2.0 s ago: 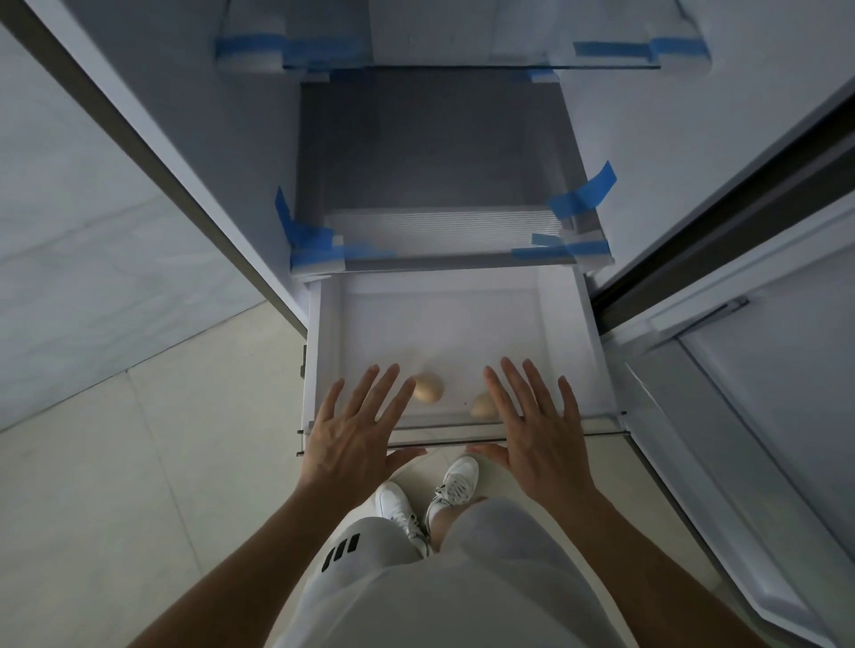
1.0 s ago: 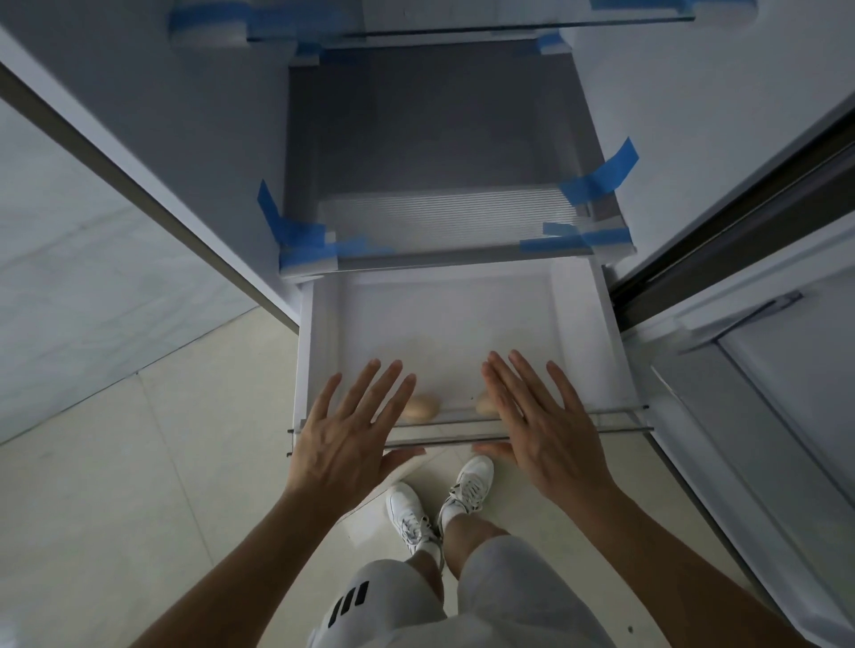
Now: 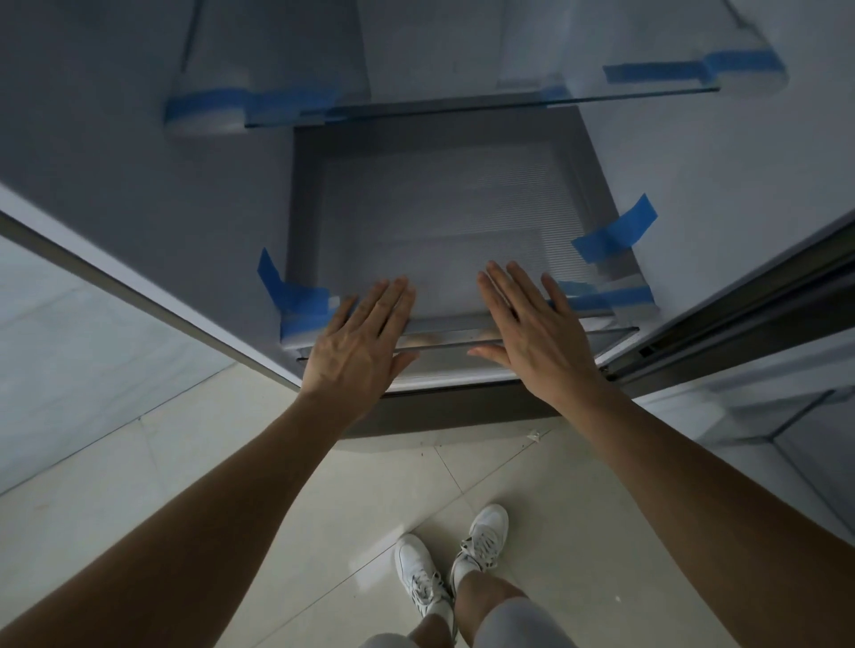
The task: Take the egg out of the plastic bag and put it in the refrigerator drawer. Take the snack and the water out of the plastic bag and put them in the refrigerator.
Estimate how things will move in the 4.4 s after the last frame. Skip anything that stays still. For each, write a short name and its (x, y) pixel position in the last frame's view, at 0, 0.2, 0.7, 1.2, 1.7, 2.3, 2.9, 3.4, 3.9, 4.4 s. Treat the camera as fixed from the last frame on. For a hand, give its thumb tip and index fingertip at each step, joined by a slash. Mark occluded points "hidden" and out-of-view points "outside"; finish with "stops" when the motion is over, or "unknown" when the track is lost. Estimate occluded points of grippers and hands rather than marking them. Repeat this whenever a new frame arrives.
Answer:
clear plastic refrigerator drawer: (452, 261) (449, 252) (450, 263) (468, 300) (468, 300) (468, 300) (468, 300) hidden hidden hidden
left hand: (417, 348)/(405, 285) (417, 332)/(409, 271) (426, 332)/(413, 268) (417, 302)/(394, 219) (494, 211)/(463, 91) (754, 270)/(766, 176) unknown
right hand: (474, 347)/(491, 282) (469, 335)/(486, 273) (469, 337)/(479, 271) (496, 302)/(510, 207) (551, 203)/(585, 56) (812, 345)/outside unknown

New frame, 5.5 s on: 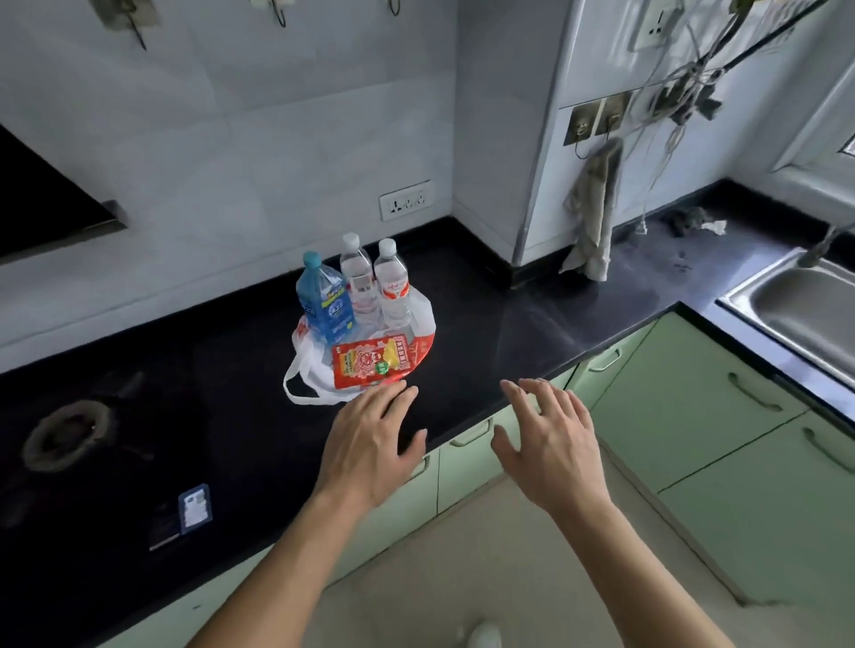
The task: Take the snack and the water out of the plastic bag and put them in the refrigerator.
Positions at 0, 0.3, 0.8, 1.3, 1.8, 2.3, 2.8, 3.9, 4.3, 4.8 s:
red snack packet: (371, 361) (371, 361) (371, 361) (371, 361) (371, 361) (375, 360) (360, 347) (313, 325) (279, 449) outside
clear water bottle with red and white label: (393, 285) (393, 285) (393, 285) (393, 285) (393, 285) (395, 286) (398, 280) (369, 247) (298, 321) outside
left hand: (420, 432)/(409, 393) (428, 393)/(414, 367) (392, 345)/(377, 325) (374, 344)/(360, 324) (381, 364)/(375, 328) (384, 370)/(369, 333) (369, 346)/(354, 342) (313, 308)/(302, 311) (269, 429)/(256, 441) outside
right hand: (501, 433)/(513, 389) (503, 385)/(508, 352) (448, 329)/(449, 302) (427, 317)/(428, 293) (393, 313)/(404, 285) (379, 310)/(388, 280) (380, 306)/(388, 286) (351, 282)/(354, 258) (300, 369)/(285, 334) outside

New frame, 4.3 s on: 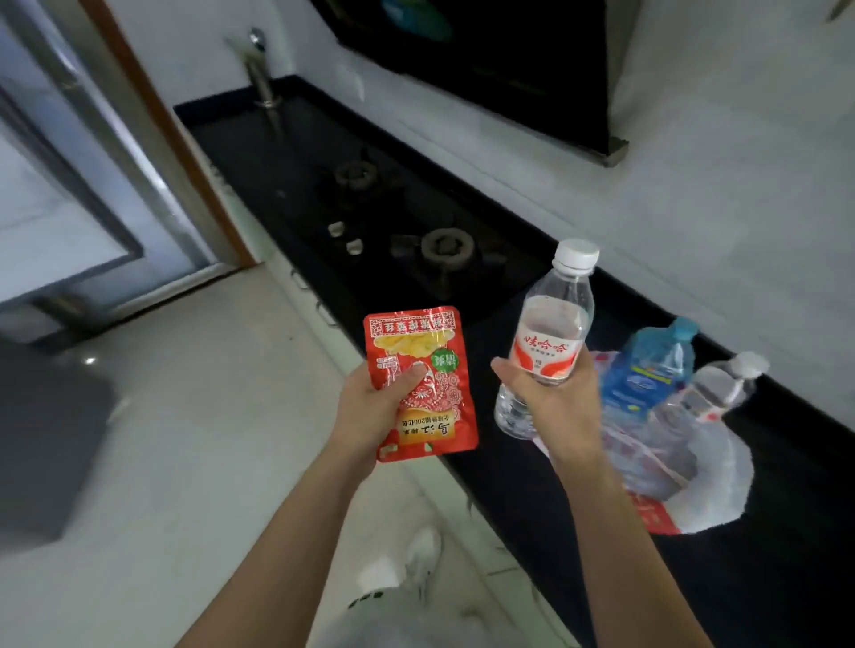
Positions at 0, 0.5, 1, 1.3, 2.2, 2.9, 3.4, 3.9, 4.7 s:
red snack packet: (421, 382) (133, 493) outside outside outside outside outside outside outside
clear water bottle with red and white label: (545, 343) (235, 379) outside outside outside outside outside outside outside
left hand: (425, 366)/(418, 360) (122, 473)/(118, 471) outside outside outside outside outside outside outside
right hand: (492, 369)/(530, 338) (212, 430)/(235, 378) outside outside outside outside outside outside outside

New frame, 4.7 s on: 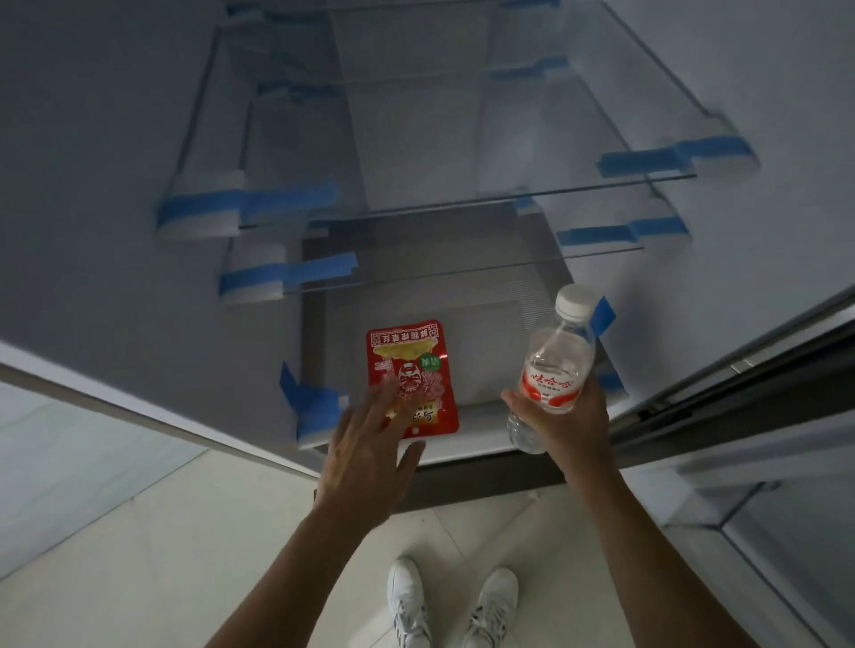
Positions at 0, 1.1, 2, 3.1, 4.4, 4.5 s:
red snack packet: (412, 381) (440, 298) (448, 301) stops
clear water bottle with red and white label: (552, 374) (558, 346) outside outside outside outside
left hand: (424, 438)/(416, 394) (458, 354)/(446, 306) (387, 230)/(350, 159) (389, 195)/(364, 182) (454, 296)/(441, 226) (483, 339)/(471, 263)
right hand: (505, 401)/(545, 360) (508, 383)/(551, 333) (560, 123)/(655, 8) (516, 53)/(576, 4) (526, 239)/(546, 175) (540, 302)/(563, 240)

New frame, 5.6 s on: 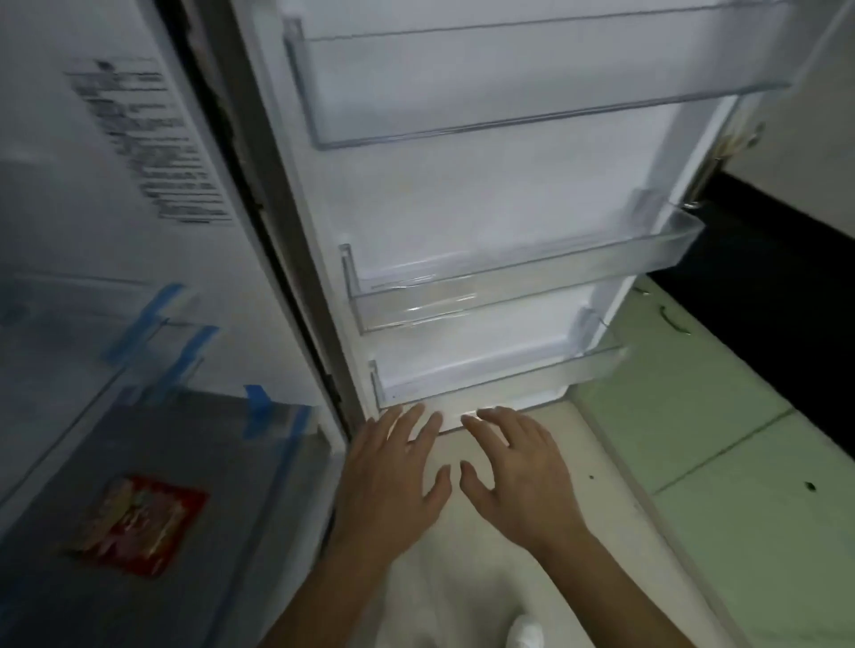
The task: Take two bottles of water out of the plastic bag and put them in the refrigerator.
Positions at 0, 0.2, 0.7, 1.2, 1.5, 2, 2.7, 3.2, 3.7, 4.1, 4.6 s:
left hand: (447, 470)/(438, 420) (568, 507)/(566, 452) outside unknown
right hand: (466, 467)/(469, 426) (590, 509)/(599, 468) outside unknown

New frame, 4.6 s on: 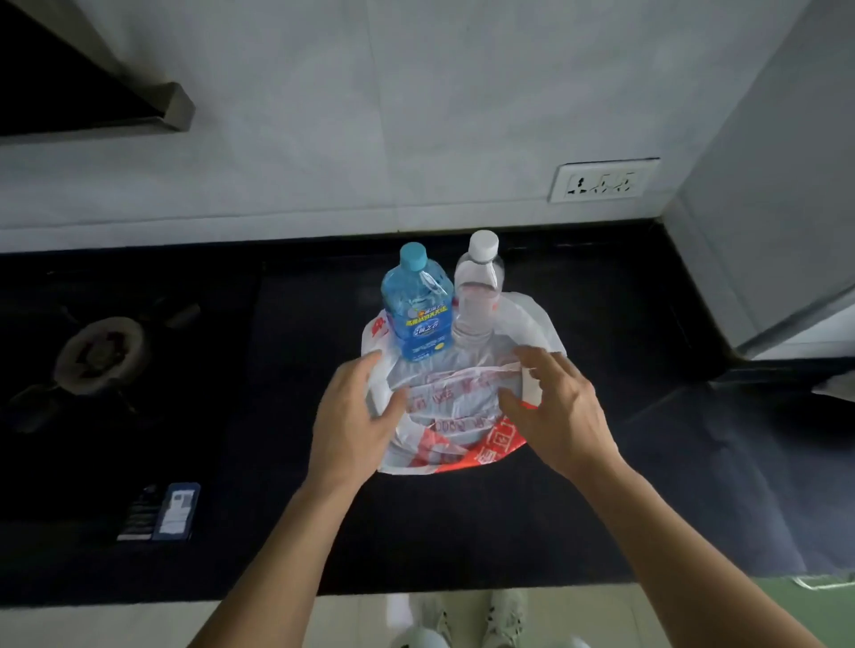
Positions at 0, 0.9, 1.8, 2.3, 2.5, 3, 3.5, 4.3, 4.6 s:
clear water bottle with red and white label: (477, 291) (479, 289) (534, 258) (581, 277) (534, 311) (376, 339) (193, 613) hidden hidden
blue drink bottle: (418, 305) (417, 303) (425, 286) (395, 310) (348, 333) (188, 438) outside hidden hidden
left hand: (405, 393)/(381, 354) (441, 341)/(403, 292) (467, 321)/(420, 277) (474, 367)/(381, 281) (414, 388)/(334, 306) (298, 463)/(168, 404) outside unknown
right hand: (503, 397)/(513, 353) (450, 331)/(467, 292) (485, 301)/(515, 257) (500, 330)/(550, 258) (460, 361)/(508, 289) (329, 410)/(358, 320) outside/(173, 585) unknown

